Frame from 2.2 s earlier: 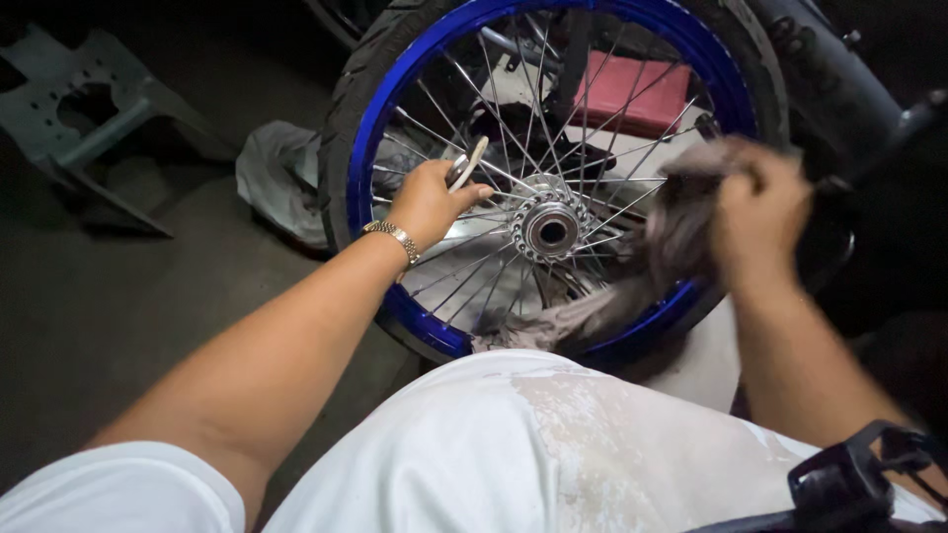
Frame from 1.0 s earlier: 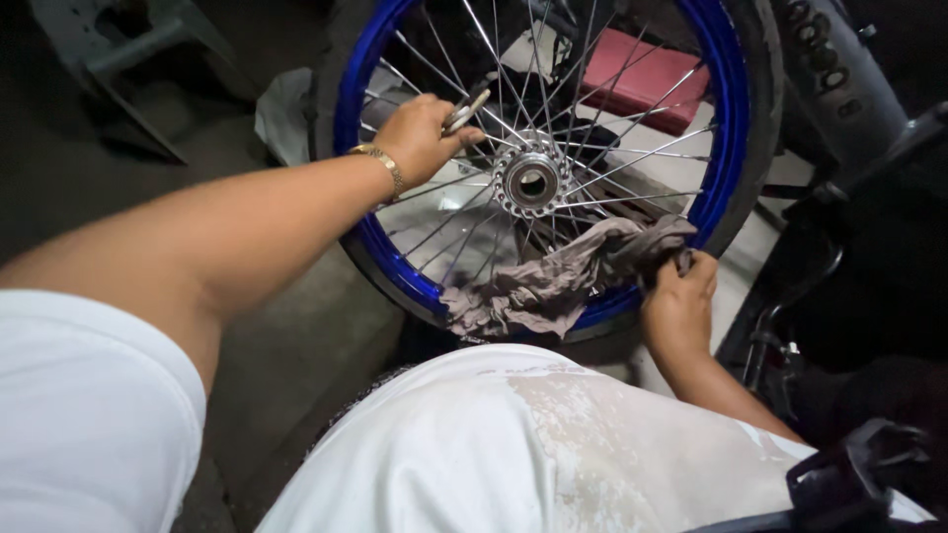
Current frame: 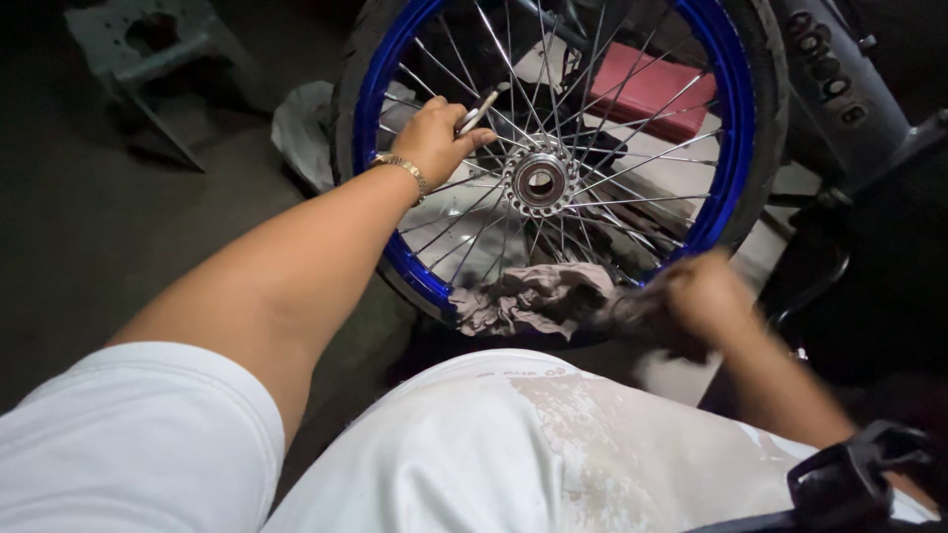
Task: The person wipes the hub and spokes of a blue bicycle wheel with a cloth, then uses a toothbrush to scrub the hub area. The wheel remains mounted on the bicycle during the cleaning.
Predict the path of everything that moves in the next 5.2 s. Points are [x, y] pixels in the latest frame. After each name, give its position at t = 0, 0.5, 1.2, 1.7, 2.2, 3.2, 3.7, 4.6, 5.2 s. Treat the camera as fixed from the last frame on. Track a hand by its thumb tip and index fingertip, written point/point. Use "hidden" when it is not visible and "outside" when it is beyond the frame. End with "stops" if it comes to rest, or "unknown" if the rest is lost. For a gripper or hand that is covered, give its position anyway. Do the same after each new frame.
grey-brown cloth rag: [570, 301] [608, 272] [573, 326] [631, 354] [610, 325] [562, 326] [557, 325] [444, 281] [538, 329]
toothbrush and metal wrench bunch: [474, 116] [474, 113] [478, 115] [477, 114] [474, 111] [486, 117] [492, 124] stops
right hand: [677, 284]/[664, 280] [703, 244]/[695, 207] [663, 378]/[668, 371] [748, 272]/[751, 257] [640, 282]/[638, 250] [531, 328]/[534, 305] [532, 334]/[531, 309] [463, 315]/[433, 279] [572, 315]/[567, 301]

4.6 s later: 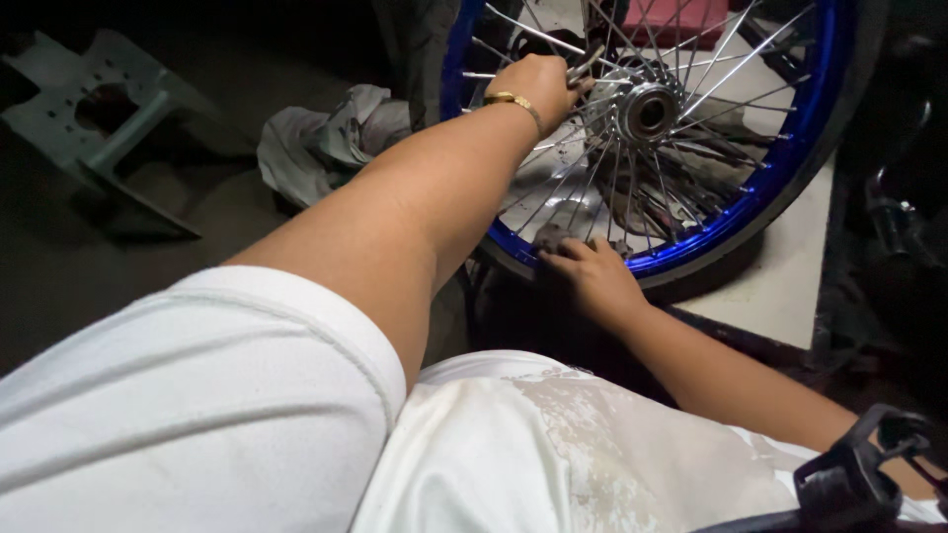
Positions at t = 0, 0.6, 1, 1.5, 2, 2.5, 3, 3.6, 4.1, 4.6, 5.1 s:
grey-brown cloth rag: [554, 255] [658, 281] [572, 272] [698, 274] [708, 230] [659, 246] [576, 271] [507, 237] [462, 150] [512, 62] [632, 42]
toothbrush and metal wrench bunch: [581, 70] [587, 72] [587, 66] [582, 61] [572, 44] outside outside outside outside outside outside
blue-rimmed spoked wheel: [646, 111] [653, 109] [655, 107] [654, 103] [651, 99] [656, 102] [672, 97] [655, 94] [657, 80] [645, 94] [644, 89]
left hand: [591, 84]/[557, 90] [597, 84]/[563, 90] [598, 80]/[564, 88] [598, 72]/[560, 79] [590, 61]/[557, 63] outside [472, 6]/[447, 11] [458, 4]/[442, 8] [453, 3]/[438, 22] outside/[433, 12] outside/[432, 5]
right hand: [582, 284]/[542, 255] [694, 258]/[683, 246] [584, 296]/[564, 263] [736, 245]/[715, 233] [715, 258]/[701, 233] [660, 270]/[644, 250] [573, 266]/[576, 259] [492, 197]/[494, 191] [463, 51]/[459, 58] outside outside

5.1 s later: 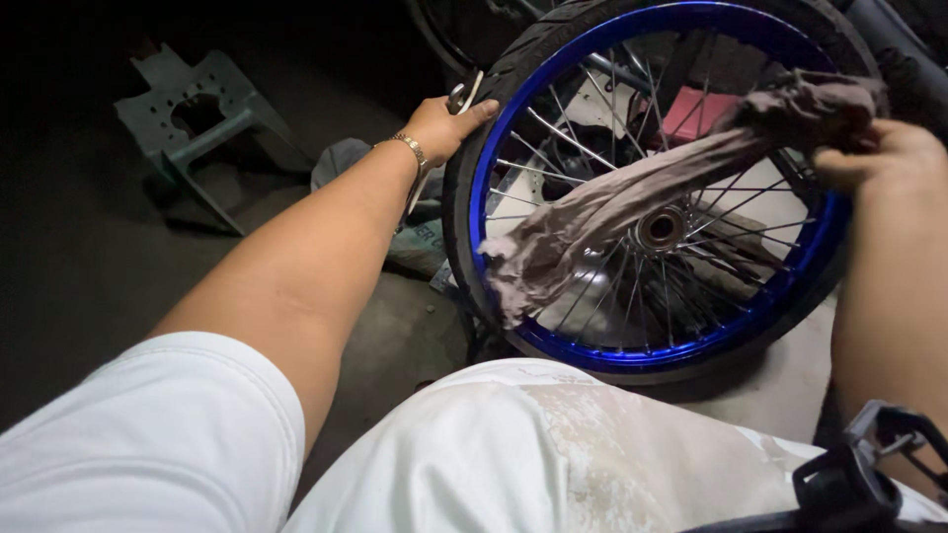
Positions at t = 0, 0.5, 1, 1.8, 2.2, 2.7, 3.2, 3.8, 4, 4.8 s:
grey-brown cloth rag: [659, 178] [736, 212] [802, 298] [774, 253] [752, 287] [723, 325] [635, 264] [626, 258] stops
right hand: [874, 109]/[864, 101] [941, 182]/[946, 166] outside [828, 193]/[823, 170] [795, 295]/[800, 269] [772, 335]/[769, 321] [630, 246]/[636, 212] [613, 247]/[635, 187] [627, 242]/[645, 179] [634, 255]/[643, 198]

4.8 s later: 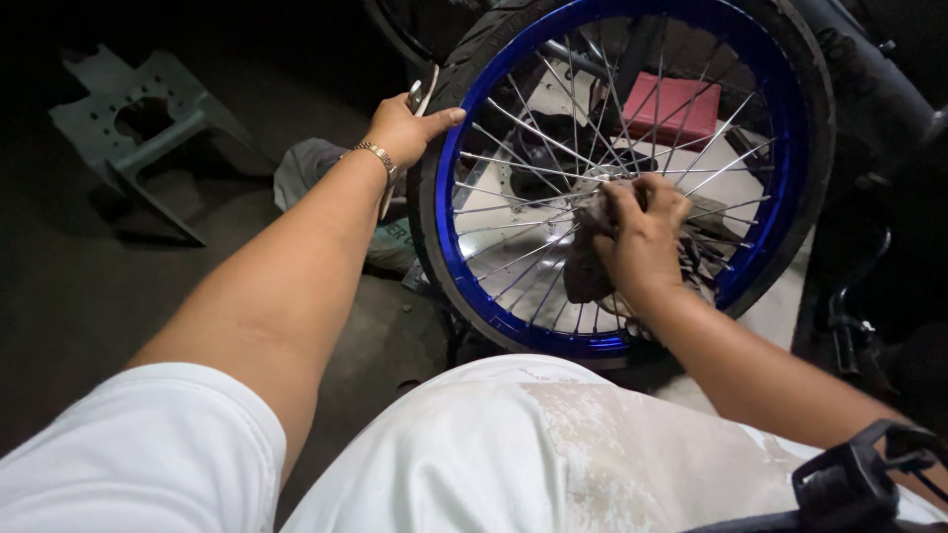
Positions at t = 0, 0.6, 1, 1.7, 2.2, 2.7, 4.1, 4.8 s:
grey-brown cloth rag: [595, 252] [615, 270] [604, 261] [602, 262] [631, 271] [699, 232] [679, 289] [668, 284]
right hand: [603, 246]/[608, 189] [616, 245]/[595, 214] [597, 234]/[603, 195] [609, 247]/[604, 198] [639, 249]/[615, 201] [738, 161]/[737, 120] [607, 275]/[605, 241] [594, 271]/[577, 237]

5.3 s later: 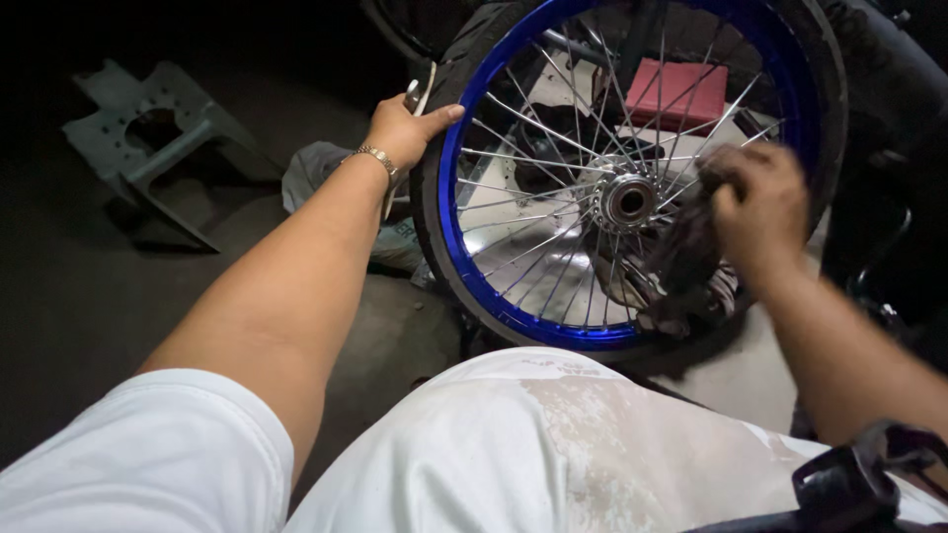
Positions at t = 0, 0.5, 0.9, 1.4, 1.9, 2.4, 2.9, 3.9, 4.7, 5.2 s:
grey-brown cloth rag: [689, 252] [714, 224] [706, 226] [673, 277] [665, 278] [702, 236] [668, 267] [708, 255] [661, 297] [766, 348]
right hand: [729, 189]/[723, 166] [740, 107]/[740, 77] [707, 134]/[712, 110] [668, 195]/[667, 164] [679, 252]/[671, 226] [742, 157]/[741, 125] [672, 214]/[681, 177] [758, 191]/[763, 170] [664, 266]/[665, 240] [835, 294]/[845, 289]

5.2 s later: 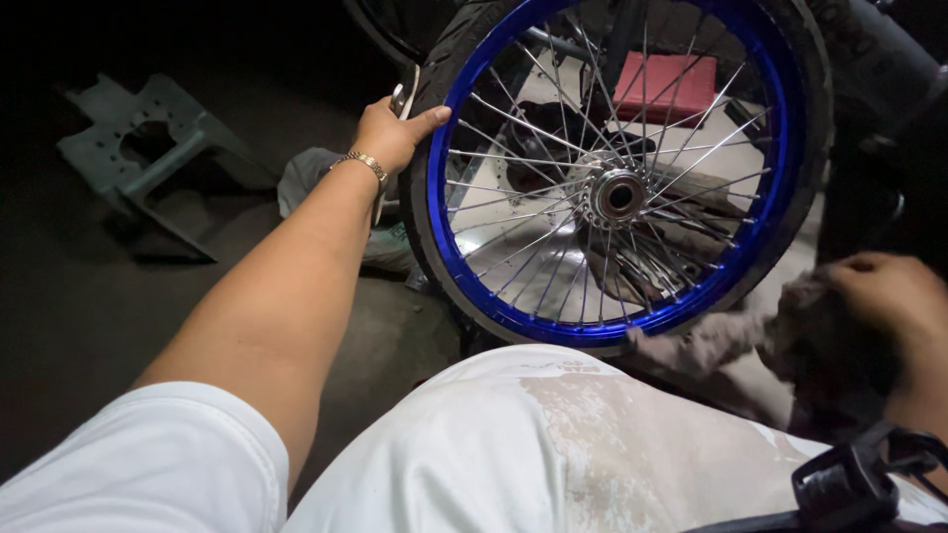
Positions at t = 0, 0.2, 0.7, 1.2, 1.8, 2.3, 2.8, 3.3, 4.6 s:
grey-brown cloth rag: [763, 329] [737, 310] [715, 310] [706, 305] [710, 302] [658, 300] [629, 280] [666, 299] [710, 310]
toothbrush and metal wrench bunch: [403, 101] [400, 100] [393, 97] [398, 97] [400, 97] [406, 94] [413, 95] [400, 99] [380, 97]
left hand: [444, 115]/[424, 112] [443, 113]/[424, 107] [436, 113]/[417, 105] [441, 113]/[416, 109] [442, 113]/[420, 109] [450, 112]/[423, 109] [455, 111]/[428, 106] [442, 113]/[422, 107] [424, 92]/[404, 97]
right hand: [829, 271]/[839, 265] [774, 232]/[781, 211] [716, 210]/[730, 208] [701, 219]/[703, 202] [722, 209]/[727, 203] [659, 216]/[665, 207] [631, 257]/[631, 237] [695, 271]/[701, 240] [759, 297]/[768, 281]

